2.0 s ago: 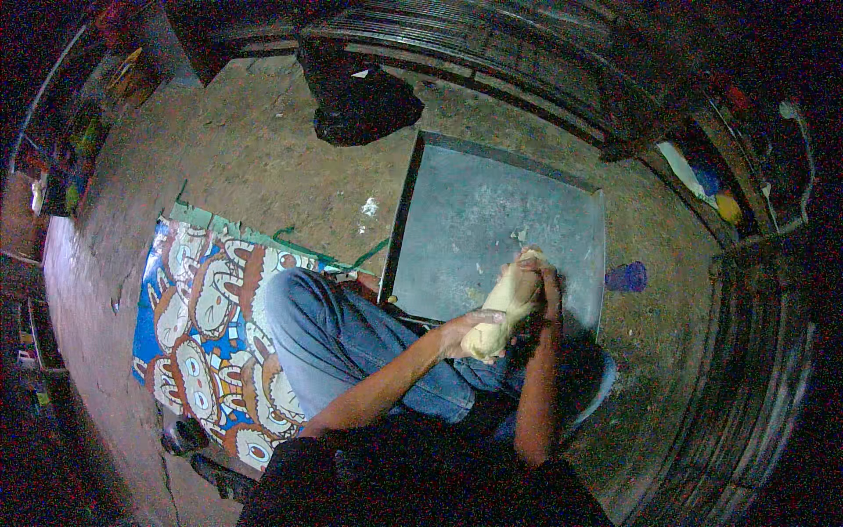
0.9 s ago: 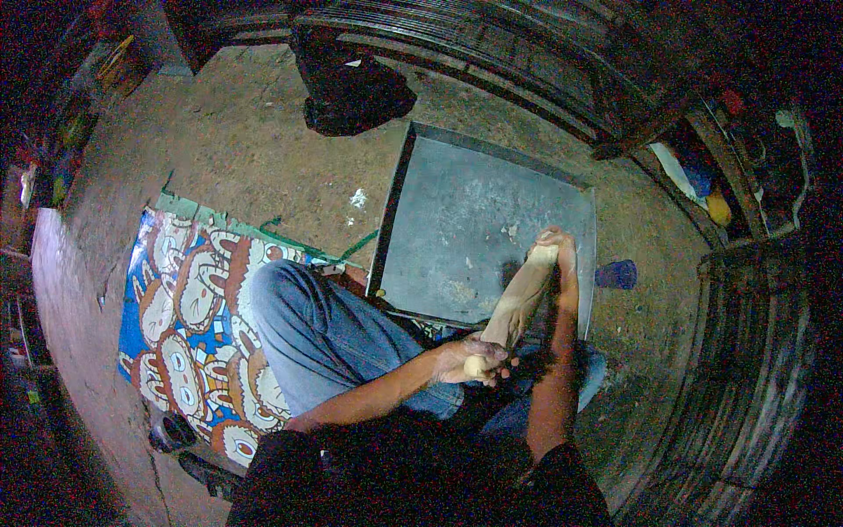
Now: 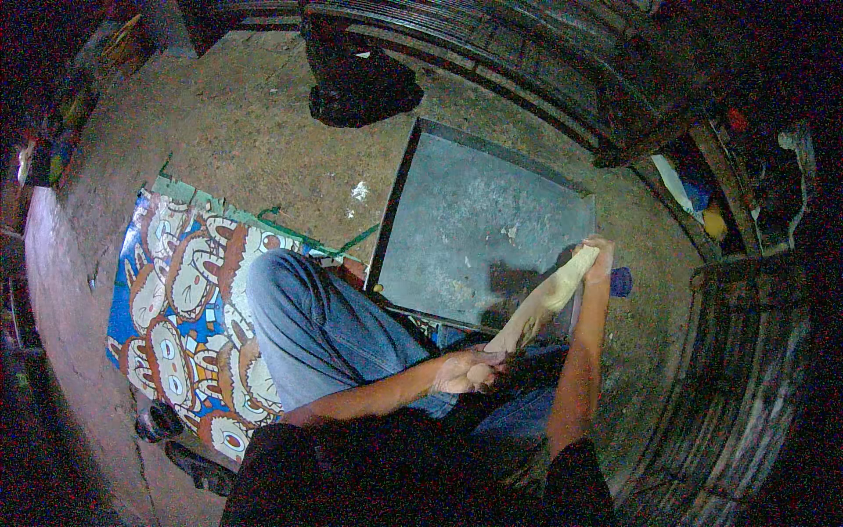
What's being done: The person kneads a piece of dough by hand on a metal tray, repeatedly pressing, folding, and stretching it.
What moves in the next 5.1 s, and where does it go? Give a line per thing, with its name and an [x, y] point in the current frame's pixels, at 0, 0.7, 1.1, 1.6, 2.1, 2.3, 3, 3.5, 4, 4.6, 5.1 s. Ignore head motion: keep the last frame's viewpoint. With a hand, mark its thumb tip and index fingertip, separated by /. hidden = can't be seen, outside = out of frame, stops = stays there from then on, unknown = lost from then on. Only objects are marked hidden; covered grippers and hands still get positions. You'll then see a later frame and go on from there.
pale yellow dough: [537, 307] [496, 305] [484, 302] [476, 292] [493, 328] [498, 327] [488, 329] [500, 283] [495, 269] [478, 282] [477, 279]
left hand: [500, 352]/[504, 354] [466, 304]/[505, 311] [466, 311]/[487, 319] [463, 316]/[480, 320] [495, 355]/[500, 347] [507, 358]/[506, 345] [489, 340]/[499, 344] [495, 266]/[489, 269] [494, 300]/[493, 243] [473, 308]/[482, 264] [474, 276]/[478, 255]
right hand: [588, 240]/[589, 235] [511, 303]/[512, 293] [459, 357]/[472, 322] [513, 325]/[553, 281] [515, 304]/[512, 280] [516, 305]/[515, 285] [518, 297]/[509, 290] [541, 258]/[535, 257] [513, 257]/[517, 249] [491, 286]/[501, 265] [485, 259]/[499, 242]

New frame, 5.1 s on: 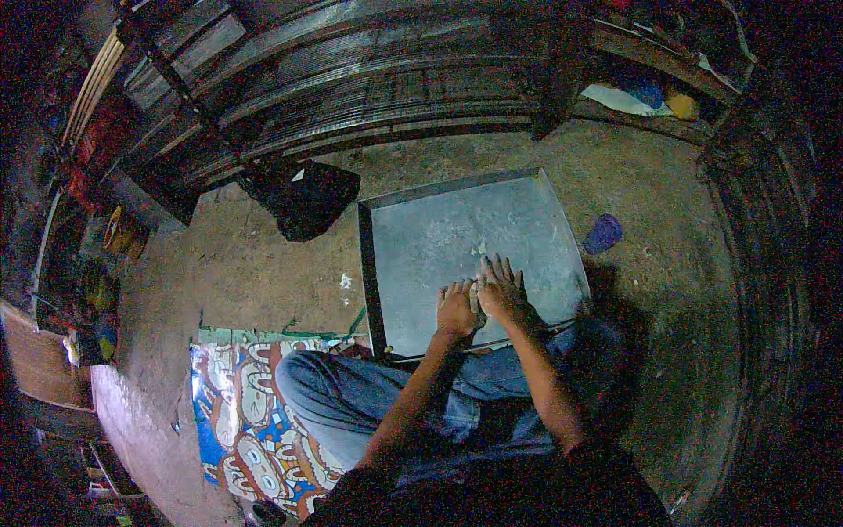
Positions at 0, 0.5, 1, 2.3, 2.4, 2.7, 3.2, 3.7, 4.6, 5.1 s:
pale yellow dough: [478, 303] [481, 288] [479, 293] [479, 309] [478, 305] [481, 295] [474, 299] [478, 312] [479, 327] [491, 314]
left hand: [474, 302]/[470, 282] [468, 263]/[459, 235] [468, 260]/[462, 234] [473, 294]/[465, 267] [473, 288]/[465, 261] [467, 260]/[460, 234] [465, 272]/[461, 243] [473, 313]/[467, 291] [478, 340]/[466, 319] [488, 321]/[479, 300]
right hand: [476, 283]/[482, 261] [471, 255]/[487, 226] [473, 258]/[482, 237] [475, 289]/[480, 266] [474, 284]/[480, 261] [474, 256]/[487, 234] [469, 263]/[479, 242] [474, 303]/[477, 294] [481, 340]/[486, 322] [497, 311]/[504, 306]

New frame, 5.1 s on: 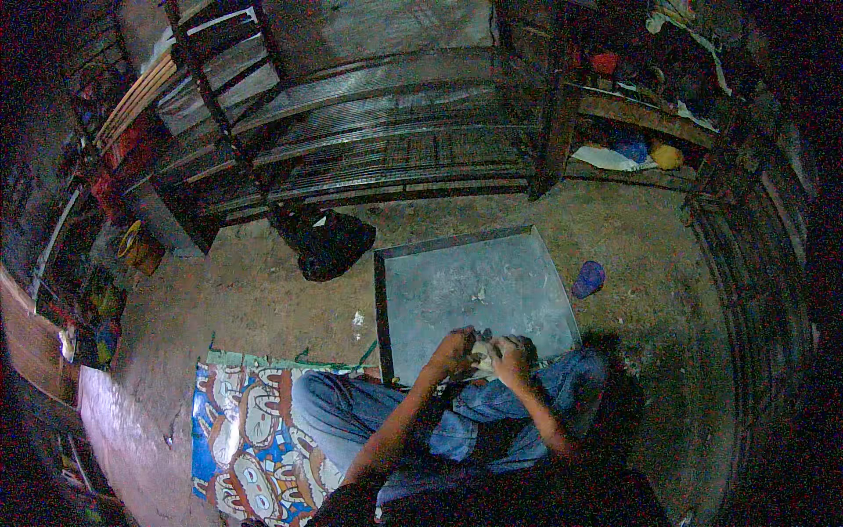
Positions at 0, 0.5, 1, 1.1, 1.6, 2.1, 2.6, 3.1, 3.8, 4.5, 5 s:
pale yellow dough: [482, 353] [468, 353] [471, 333] [463, 330] stops
left hand: [480, 359]/[471, 342] [457, 362]/[463, 340] [461, 324]/[459, 309] [455, 315]/[453, 302] [459, 305]/[452, 284] [458, 302]/[451, 278] stops
right hand: [487, 349]/[493, 344] [478, 367]/[480, 345] [473, 327]/[477, 317] [466, 322]/[471, 312] [465, 305]/[473, 286] [464, 301]/[472, 281] stops

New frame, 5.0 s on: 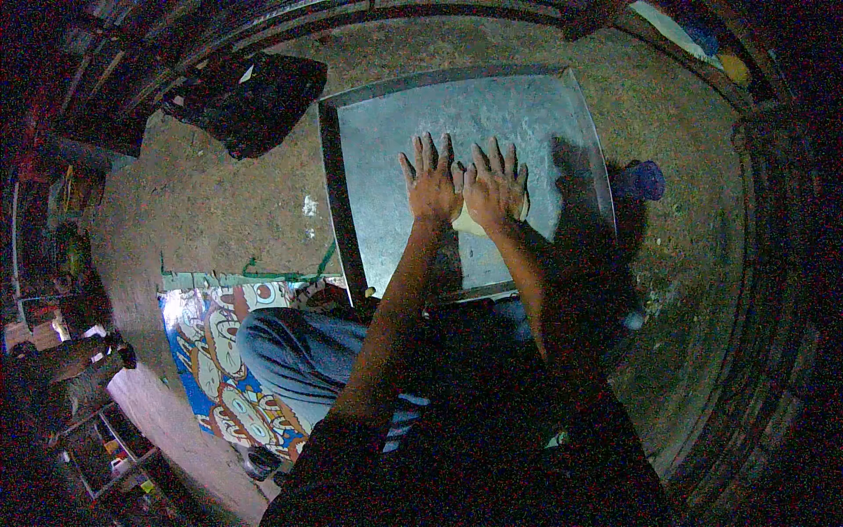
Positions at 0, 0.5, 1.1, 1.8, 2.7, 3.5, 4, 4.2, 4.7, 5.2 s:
left hand: [456, 165]/[444, 135] [457, 164]/[444, 135] [457, 168]/[448, 144] [451, 163]/[435, 137] [449, 162]/[440, 139] [469, 147]/[448, 121] [464, 138]/[450, 113] [468, 141]/[448, 113] [437, 130]/[438, 118] [431, 146]/[413, 122]
right hand: [472, 170]/[478, 145] [469, 169]/[478, 145] [468, 169]/[478, 149] [470, 160]/[488, 143] [494, 144]/[512, 126] [482, 146]/[492, 122] [523, 135]/[542, 129] [519, 137]/[554, 138] [521, 137]/[544, 128] [513, 134]/[531, 122]

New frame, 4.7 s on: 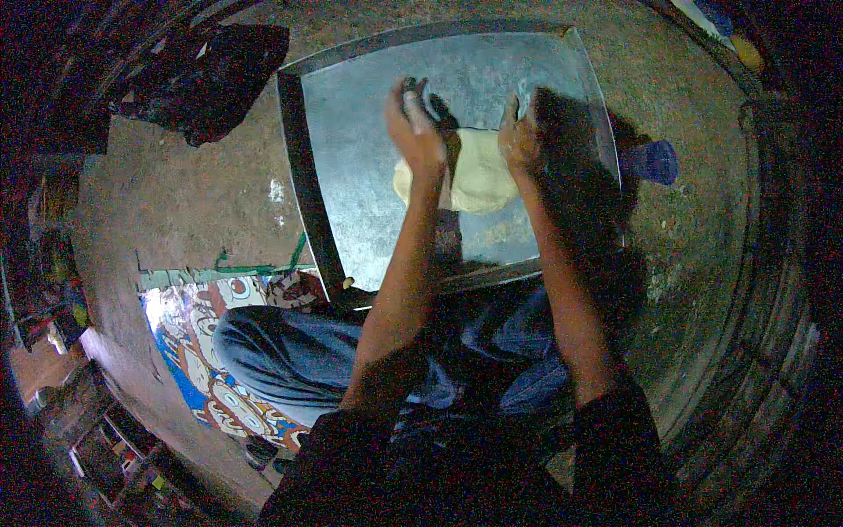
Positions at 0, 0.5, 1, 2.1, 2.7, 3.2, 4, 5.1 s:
left hand: [411, 95]/[412, 81] [406, 113]/[384, 87] [399, 114]/[382, 94] [467, 158]/[452, 125] [475, 172]/[456, 132] [464, 174]/[466, 145] [337, 189]/[311, 167] [344, 181]/[306, 153]
right hand: [511, 99]/[538, 89] [502, 95]/[522, 82] [459, 103]/[495, 83] [461, 93]/[474, 81] [471, 91]/[480, 70] [471, 165]/[485, 129] [454, 177]/[464, 115] [468, 186]/[478, 156]

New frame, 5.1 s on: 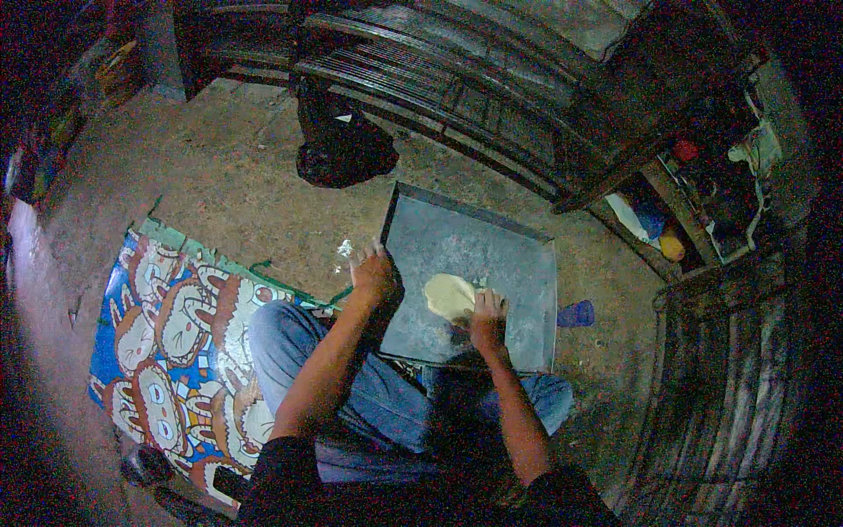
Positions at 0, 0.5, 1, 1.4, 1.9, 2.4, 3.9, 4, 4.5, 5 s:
pale yellow dough: [462, 299] [468, 300] [469, 302] [479, 315] [540, 329] [550, 260] [488, 244] [488, 246] [461, 218] [444, 232]
left hand: [389, 271]/[374, 238] [396, 274]/[377, 237] [397, 275]/[381, 237] [394, 277]/[379, 235] [395, 279]/[382, 234] [400, 272]/[384, 236] [387, 258]/[384, 253] [392, 259]/[387, 256] [384, 262]/[382, 261] [387, 259]/[386, 253]
right hand: [463, 311]/[479, 292] [444, 307]/[457, 272] [449, 305]/[461, 289] [480, 324]/[480, 313] [556, 318]/[564, 300] [558, 275]/[564, 261] [459, 251]/[476, 234] [460, 257]/[475, 233] [457, 212]/[461, 206] [410, 222]/[412, 201]

